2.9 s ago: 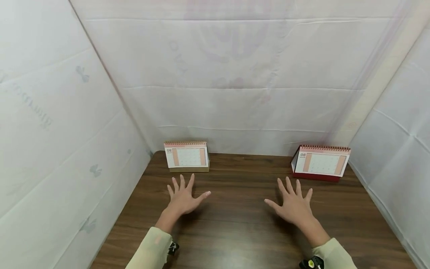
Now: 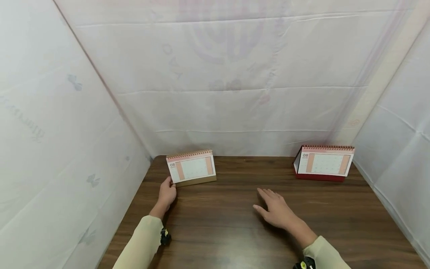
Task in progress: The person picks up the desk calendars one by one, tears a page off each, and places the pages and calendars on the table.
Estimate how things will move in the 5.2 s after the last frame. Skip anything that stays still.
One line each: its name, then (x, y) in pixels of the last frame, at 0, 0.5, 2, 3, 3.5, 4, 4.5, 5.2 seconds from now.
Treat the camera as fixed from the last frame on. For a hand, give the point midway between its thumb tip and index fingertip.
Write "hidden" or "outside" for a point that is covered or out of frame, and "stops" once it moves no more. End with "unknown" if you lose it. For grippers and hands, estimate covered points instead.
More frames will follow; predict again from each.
desk calendar with tan base: (192, 168) (199, 175) stops
left hand: (169, 182) (176, 187) (178, 190) stops
right hand: (251, 198) (229, 197) (217, 196) (218, 191) stops

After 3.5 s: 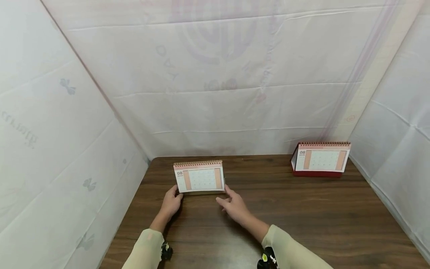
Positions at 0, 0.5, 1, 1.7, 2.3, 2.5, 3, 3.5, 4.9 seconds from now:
right hand: (216, 192) (215, 192) (216, 191) (217, 192) (216, 176) (215, 173) (215, 171) stops

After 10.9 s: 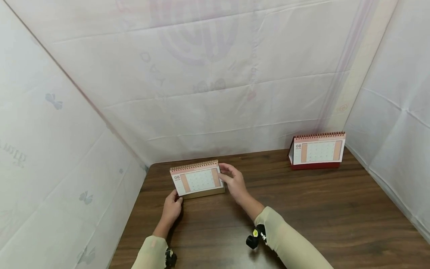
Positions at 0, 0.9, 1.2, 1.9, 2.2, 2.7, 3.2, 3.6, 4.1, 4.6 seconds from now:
right hand: (213, 170) (212, 180) (212, 184) (210, 195) (212, 188) (206, 186) (204, 189) stops

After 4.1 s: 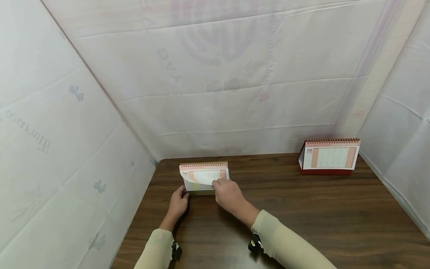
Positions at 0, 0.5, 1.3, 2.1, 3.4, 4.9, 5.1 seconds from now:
right hand: (210, 188) (209, 186) (210, 183) (210, 181) (213, 178) (218, 185) (215, 184)

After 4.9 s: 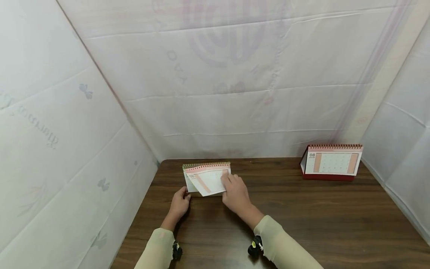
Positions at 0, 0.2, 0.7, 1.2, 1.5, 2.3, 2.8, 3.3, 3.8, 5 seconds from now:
pink and white August calendar page: (209, 179) (210, 176) (213, 173) (214, 163) (218, 160) (231, 157) (231, 157) (216, 171) (217, 171) (218, 155)
right hand: (221, 187) (219, 186) (219, 180) (221, 176) (223, 173) (226, 171) (226, 172) (222, 181) (229, 181) (226, 171)

